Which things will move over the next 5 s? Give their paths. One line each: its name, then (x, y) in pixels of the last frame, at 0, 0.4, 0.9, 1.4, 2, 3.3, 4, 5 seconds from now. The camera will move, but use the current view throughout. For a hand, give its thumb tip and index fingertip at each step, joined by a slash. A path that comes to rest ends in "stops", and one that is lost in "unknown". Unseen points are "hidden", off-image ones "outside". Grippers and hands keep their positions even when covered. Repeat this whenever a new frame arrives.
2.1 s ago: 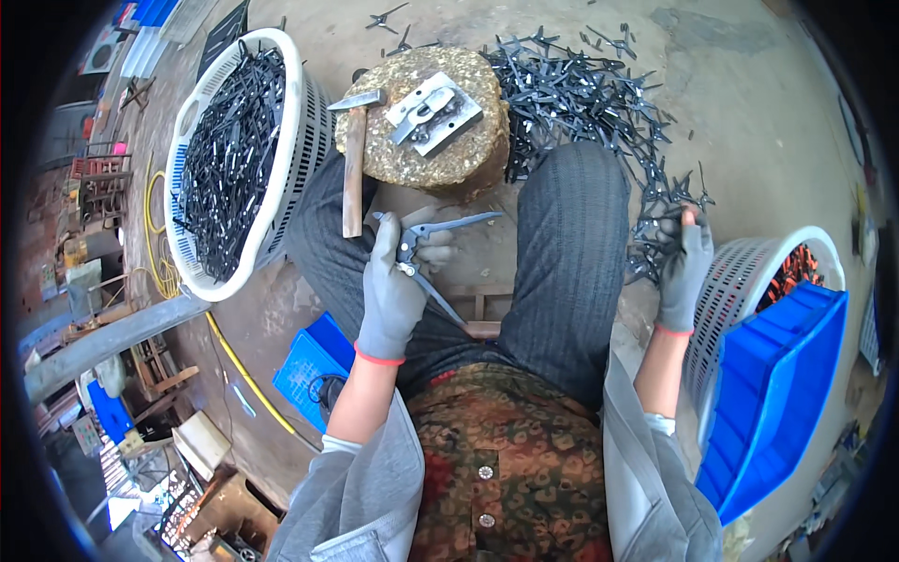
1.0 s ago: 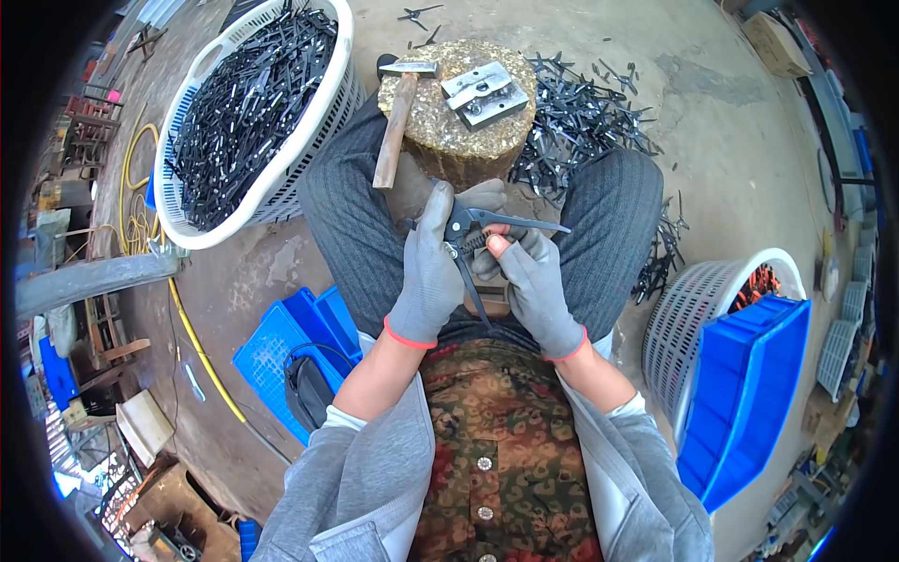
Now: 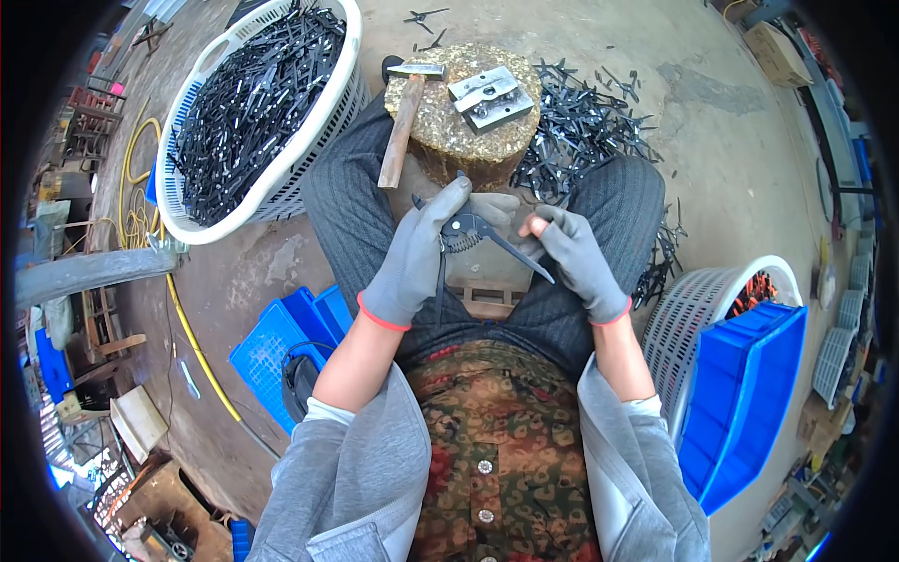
black metal wire-stripper pliers: (465, 228) (522, 195) (527, 188) (518, 193) (478, 216) (475, 197) (460, 194) (523, 109)
left hand: (456, 187)/(507, 209) (450, 190)/(482, 210) (499, 247)/(505, 275) (459, 230)/(473, 214) (466, 230)/(485, 235) (453, 216)/(475, 213) (443, 204)/(465, 208) (408, 196)/(430, 194)
right hand: (527, 212)/(515, 226) (538, 216)/(536, 259) (514, 211)/(478, 214) (520, 214)/(501, 246) (474, 245)/(476, 284) (476, 220)/(465, 252) (462, 217)/(462, 251) (523, 130)/(527, 162)

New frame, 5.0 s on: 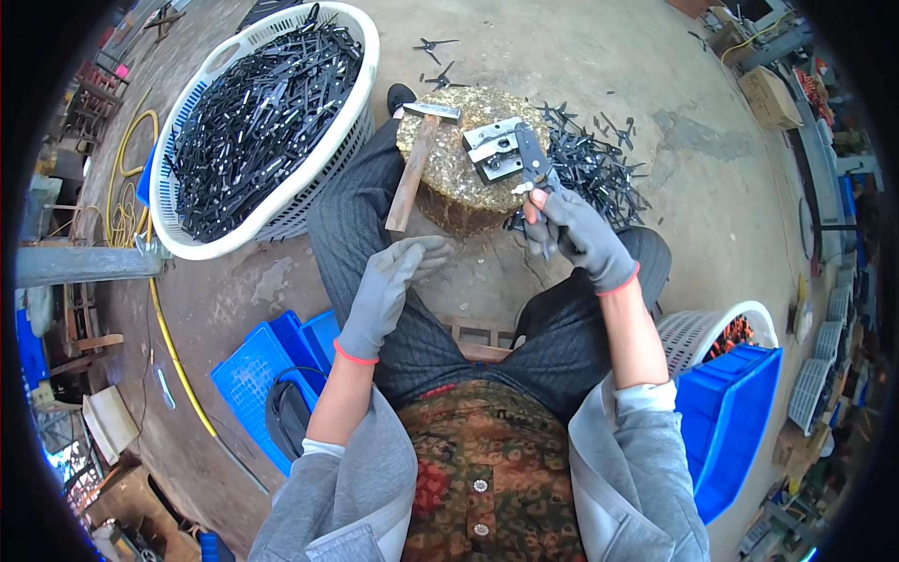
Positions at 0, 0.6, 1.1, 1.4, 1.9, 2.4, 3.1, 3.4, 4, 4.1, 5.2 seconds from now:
black metal wire-stripper pliers: (538, 169) (479, 245) (476, 254) (502, 223) (512, 208) (508, 207) (505, 208) (507, 208) (499, 219) (495, 227) hidden
hammer with wooden handle: (416, 160) (416, 160) (416, 160) (418, 157) (404, 141) (456, 213) (457, 208) (458, 209) (431, 151) (433, 153) (429, 162)
left hand: (420, 245)/(437, 241) (471, 264)/(480, 252) (456, 267)/(473, 269) (414, 201)/(419, 193) (402, 158)/(402, 123) (469, 227)/(471, 229) (470, 221)/(468, 205) (473, 220)/(467, 215) (426, 176)/(426, 151) (426, 189)/(426, 171) (286, 137)/(279, 132)
right hand: (537, 191)/(536, 221) (475, 275)/(480, 306) (469, 280)/(462, 306) (500, 238)/(491, 264) (503, 219)/(490, 235) (498, 218)/(484, 234) (495, 218)/(482, 237) (497, 217)/(484, 236) (492, 233)/(476, 251) (490, 242)/(473, 260) (589, 306)/(570, 297)

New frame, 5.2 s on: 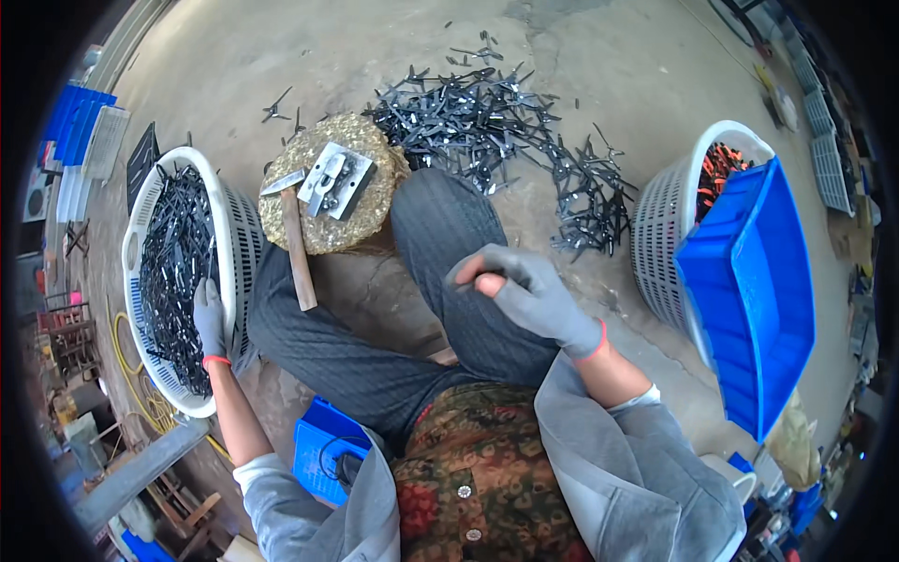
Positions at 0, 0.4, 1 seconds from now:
right hand: (476, 282)/(461, 279) (552, 174)/(546, 177) (514, 194)/(516, 200)

